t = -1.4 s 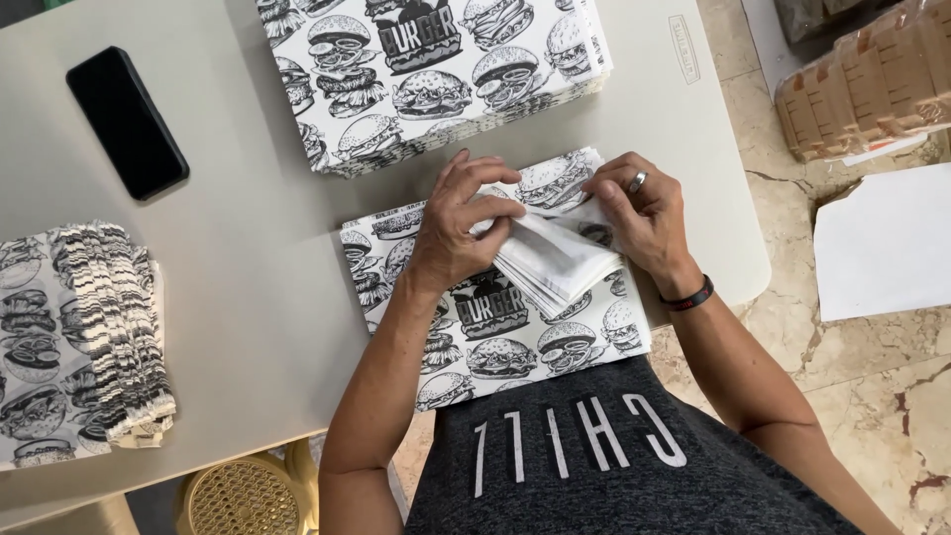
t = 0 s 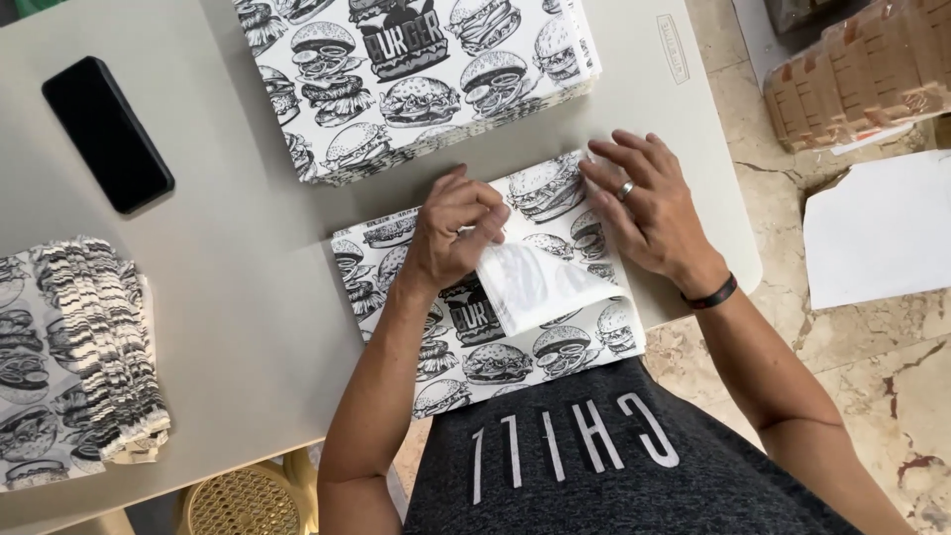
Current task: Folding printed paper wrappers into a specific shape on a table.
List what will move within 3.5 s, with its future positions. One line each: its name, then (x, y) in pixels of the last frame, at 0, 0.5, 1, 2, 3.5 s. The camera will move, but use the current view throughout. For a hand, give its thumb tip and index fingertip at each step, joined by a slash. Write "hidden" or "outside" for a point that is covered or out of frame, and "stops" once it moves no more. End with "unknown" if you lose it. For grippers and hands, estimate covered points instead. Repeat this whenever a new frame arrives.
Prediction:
left hand: (510, 212)/(501, 242) (520, 217)/(494, 231) (510, 209)/(496, 240) (519, 202)/(502, 233) (518, 204)/(510, 214)
right hand: (598, 194)/(578, 166) (584, 208)/(556, 185) (607, 184)/(577, 165) (601, 187)/(573, 166) (592, 203)/(556, 178)

